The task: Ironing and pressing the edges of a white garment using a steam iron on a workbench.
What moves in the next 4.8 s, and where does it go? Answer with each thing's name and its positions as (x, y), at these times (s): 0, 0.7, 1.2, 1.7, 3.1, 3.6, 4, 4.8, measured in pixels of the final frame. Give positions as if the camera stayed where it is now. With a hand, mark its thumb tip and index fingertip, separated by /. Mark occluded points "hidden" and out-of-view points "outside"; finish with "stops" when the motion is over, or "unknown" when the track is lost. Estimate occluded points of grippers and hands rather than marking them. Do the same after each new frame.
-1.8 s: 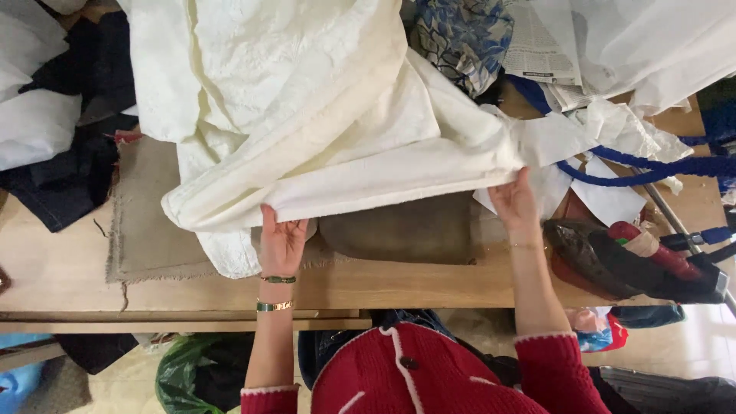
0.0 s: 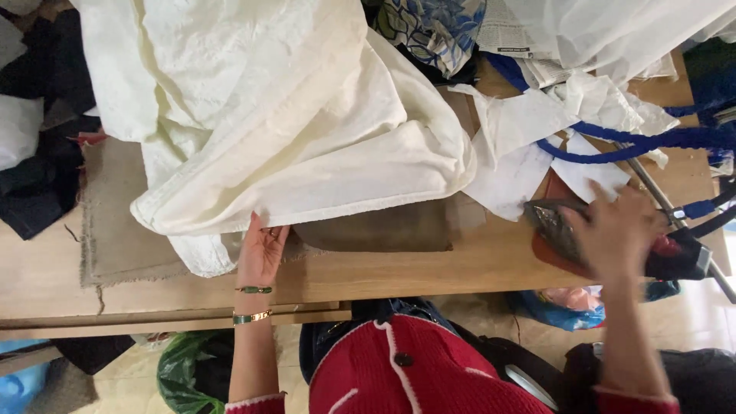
white garment: (282, 121) (264, 128) (266, 129) (267, 126) (265, 126) (261, 124) (260, 122) (244, 124)
steam iron with red handle: (609, 241) (453, 224) (334, 222) (403, 220) (450, 212) (566, 245) (595, 241) (594, 242)
left hand: (257, 216)/(259, 208) (232, 228)/(242, 233) (227, 226)/(236, 237) (225, 229)/(230, 239) (226, 231)/(234, 238) (263, 224)/(267, 239) (243, 218)/(257, 226) (246, 224)/(266, 218)
right hand: (568, 213)/(591, 186) (421, 226)/(422, 205) (288, 236)/(306, 211) (371, 231)/(391, 208) (428, 205)/(443, 186) (559, 207)/(559, 210) (589, 201)/(595, 207) (407, 109)/(415, 114)

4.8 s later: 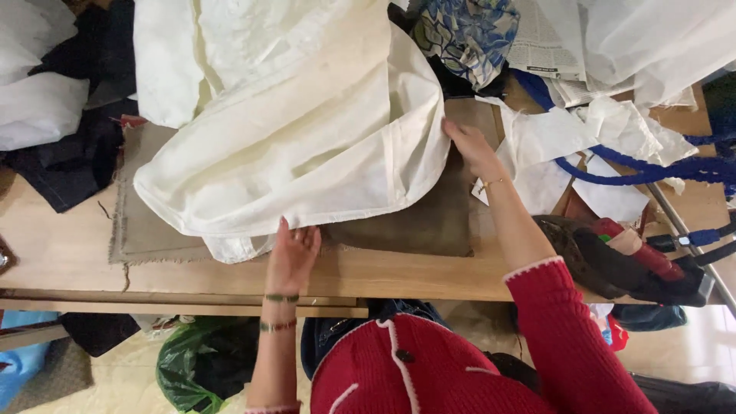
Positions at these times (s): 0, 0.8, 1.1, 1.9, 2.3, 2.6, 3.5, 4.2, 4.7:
steam iron with red handle: (621, 260) (621, 260) (621, 260) (610, 254) (453, 229) (383, 226) (430, 222) (412, 222) (469, 229)
left hand: (281, 216)/(298, 213) (279, 209)/(292, 204) (285, 201)/(296, 201) (266, 221)/(280, 212) (257, 236)/(270, 227) (259, 239)/(271, 230) (257, 239)/(270, 232) (254, 240)/(265, 232) (267, 239)/(275, 232)
right hand: (442, 119)/(447, 124) (490, 168)/(496, 170) (426, 209)/(431, 175) (589, 242)/(600, 228) (415, 232)/(430, 211) (344, 236)/(366, 217) (389, 232)/(416, 216) (372, 237)/(399, 216) (446, 234)/(466, 213)

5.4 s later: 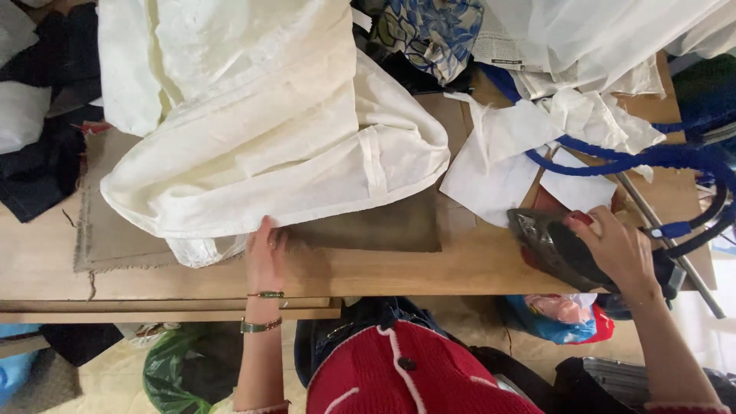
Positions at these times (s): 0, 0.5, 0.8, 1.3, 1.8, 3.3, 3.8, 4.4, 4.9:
white garment: (253, 121) (237, 125) (234, 131) (184, 91) (192, 45) (268, 44) (243, 47) (367, 115) (327, 70)
left hand: (264, 218)/(270, 225) (115, 268)/(128, 255) (277, 234)/(277, 237) (172, 155)/(189, 138) outside (222, 145)/(243, 127) (176, 152)/(197, 123) (332, 218)/(365, 234) (288, 104)/(306, 99)
right hand: (576, 223)/(596, 227) (496, 169)/(496, 153) (361, 131)/(364, 131) (331, 193)/(299, 162) (312, 135)/(288, 138) (402, 48)/(379, 29) unknown

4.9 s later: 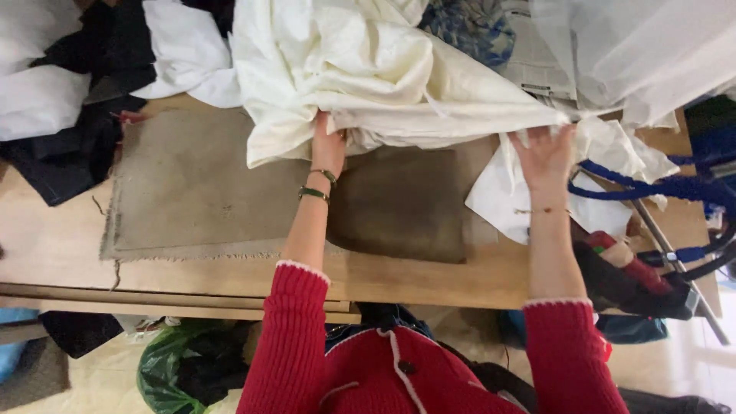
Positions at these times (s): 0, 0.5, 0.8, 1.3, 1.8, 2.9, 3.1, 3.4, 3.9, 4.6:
white garment: (362, 75) (367, 127) (370, 133) (372, 136) (366, 135) (372, 129) (370, 129) (368, 132) (373, 131) (344, 135)
steam iron with red handle: (615, 274) (615, 274) (615, 274) (615, 274) (548, 263) (419, 236) (428, 234) (465, 229) (514, 239) (612, 267)
left hand: (320, 106)/(336, 102) (314, 197)/(298, 196) (317, 221)/(302, 210) (311, 216)/(293, 214) (305, 223)/(304, 223) (296, 231)/(298, 233) (296, 232)/(298, 233) (297, 231)/(298, 232) (301, 226)/(308, 231) (193, 228)/(201, 206)
right hand: (566, 118)/(541, 110) (535, 180)/(527, 183) (466, 213)/(483, 187) (586, 238)/(615, 210) (520, 251)/(527, 223) (381, 252)/(410, 236) (398, 250)/(425, 234) (445, 237)/(468, 220) (508, 235)/(522, 222) (618, 237)/(621, 242)

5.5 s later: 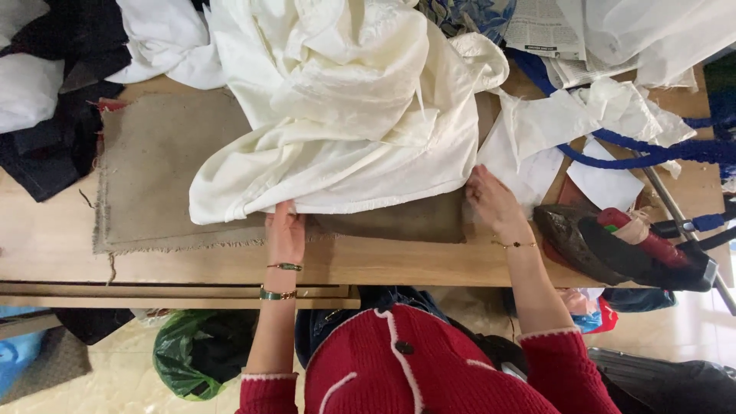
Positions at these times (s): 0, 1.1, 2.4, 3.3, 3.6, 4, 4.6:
steam iron with red handle: (619, 247) (621, 243) (378, 209) (366, 205) (403, 204) (491, 213) (623, 247)
left hand: (286, 196)/(286, 191) (295, 204)/(294, 216) (278, 202)/(274, 220) (279, 205)/(277, 212) (278, 206)/(278, 207) (280, 207)/(282, 203) (288, 195)/(287, 215)
right hand: (475, 166)/(468, 174) (603, 234)/(617, 206) (356, 222)/(379, 201) (333, 216)/(353, 195) (378, 216)/(399, 193) (454, 200)/(471, 184) (608, 213)/(618, 218)

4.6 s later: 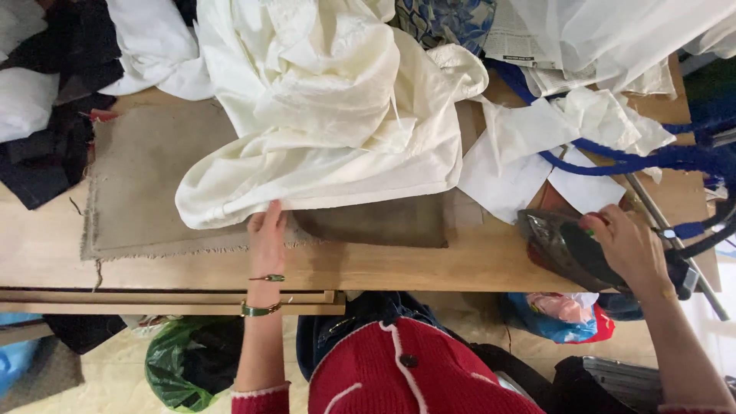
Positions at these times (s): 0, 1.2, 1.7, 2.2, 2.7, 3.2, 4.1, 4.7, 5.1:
white garment: (328, 113) (272, 144) (255, 65) outside (356, 64) (400, 111) (348, 109) (342, 117) (337, 127)
left hand: (274, 200)/(272, 220) (129, 345)/(175, 254) (27, 112)/(83, 66) outside (184, 60)/(200, 65) (338, 205)/(339, 194) (217, 182)/(233, 186) (275, 208)/(279, 212) (267, 207)/(270, 208)
right hand: (592, 219)/(602, 224) (399, 131)/(370, 130) outside outside (521, 101)/(477, 110) (569, 144)/(535, 137) (503, 168)/(494, 171) (423, 229)/(415, 206) (577, 240)/(600, 203)

